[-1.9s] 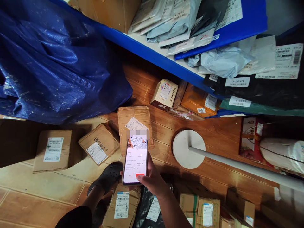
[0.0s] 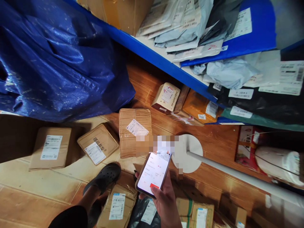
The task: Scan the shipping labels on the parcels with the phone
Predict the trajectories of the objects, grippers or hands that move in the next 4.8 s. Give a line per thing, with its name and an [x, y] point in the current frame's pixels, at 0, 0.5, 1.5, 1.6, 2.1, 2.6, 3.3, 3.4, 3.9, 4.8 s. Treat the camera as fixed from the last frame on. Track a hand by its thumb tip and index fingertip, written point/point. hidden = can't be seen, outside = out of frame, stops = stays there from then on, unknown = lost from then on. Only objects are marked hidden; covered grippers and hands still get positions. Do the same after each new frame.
smartphone: [155, 170] [151, 171] [86, 198] [83, 191] [81, 185] [82, 185] [81, 193] [86, 194] [96, 210] [16, 196]
right hand: [151, 185]/[163, 162] [147, 189]/[158, 162] [87, 202]/[93, 186] [83, 194]/[89, 180] [81, 186]/[86, 175] [83, 186]/[87, 175] [76, 215]/[87, 182] [79, 217]/[93, 182] outside/[110, 190] [11, 203]/[38, 179]

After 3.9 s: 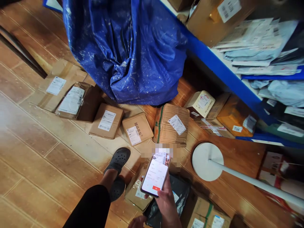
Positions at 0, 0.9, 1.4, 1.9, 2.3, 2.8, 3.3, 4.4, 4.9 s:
smartphone: [156, 173] [94, 146] [92, 141] [89, 135] [89, 136] [89, 136] [90, 136] [39, 116] [41, 112]
left hand: [123, 169]/[123, 177] [80, 156]/[84, 149] [80, 154]/[81, 149] [80, 155]/[80, 147] [82, 154]/[82, 150] [81, 156]/[82, 150] [81, 154]/[81, 149] [63, 143]/[71, 144] [63, 138]/[68, 142]
right hand: [157, 189]/[161, 164] [96, 149]/[103, 140] unknown

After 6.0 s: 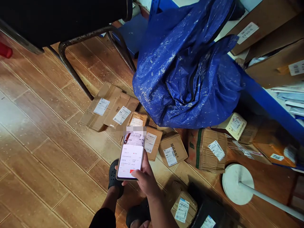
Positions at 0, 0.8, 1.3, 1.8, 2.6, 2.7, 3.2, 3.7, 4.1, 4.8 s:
smartphone: [132, 155] [159, 194] [111, 157] [110, 126] [112, 123] [112, 123] [113, 123] [112, 124] [106, 126] [84, 131]
right hand: [130, 172]/[134, 147] outside/[161, 173] [112, 163]/[116, 147] [115, 125]/[117, 122] [104, 129]/[115, 122] [102, 130]/[115, 122] [103, 130]/[118, 122] [102, 132]/[118, 123] [99, 135]/[111, 124] [78, 137]/[89, 127]

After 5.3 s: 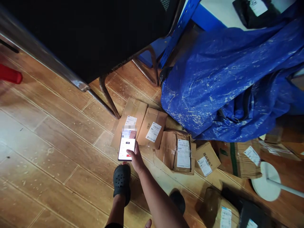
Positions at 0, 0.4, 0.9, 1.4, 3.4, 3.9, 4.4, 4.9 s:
left hand: [127, 171]/[125, 170] [127, 175]/[123, 168] [127, 175]/[124, 168] [130, 166]/[130, 162] unknown
right hand: [126, 150]/[130, 139] [126, 147]/[130, 136] [127, 148]/[131, 136] [133, 159]/[134, 139] unknown

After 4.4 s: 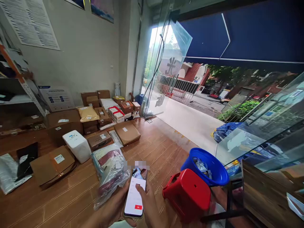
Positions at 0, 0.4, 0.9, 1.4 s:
smartphone: [136, 191] [136, 167] [137, 158] [140, 161]
left hand: [131, 183]/[140, 182] [132, 162]/[131, 158] [132, 159]/[132, 152] [136, 159]/[133, 154]
right hand: [137, 184]/[138, 180] [135, 160]/[136, 158] [142, 155]/[138, 151] [145, 165]/[139, 155]

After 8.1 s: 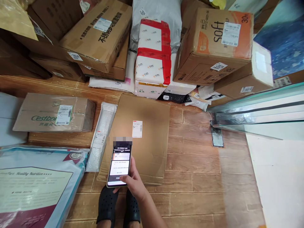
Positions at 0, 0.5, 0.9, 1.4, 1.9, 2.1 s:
smartphone: [120, 163] [118, 163] [117, 165] [117, 178] [116, 193] [114, 199]
right hand: [120, 178]/[124, 156] [117, 179]/[121, 155] [118, 174]/[122, 157] [117, 186]/[121, 168] [115, 212]/[121, 178] outside/[121, 180]

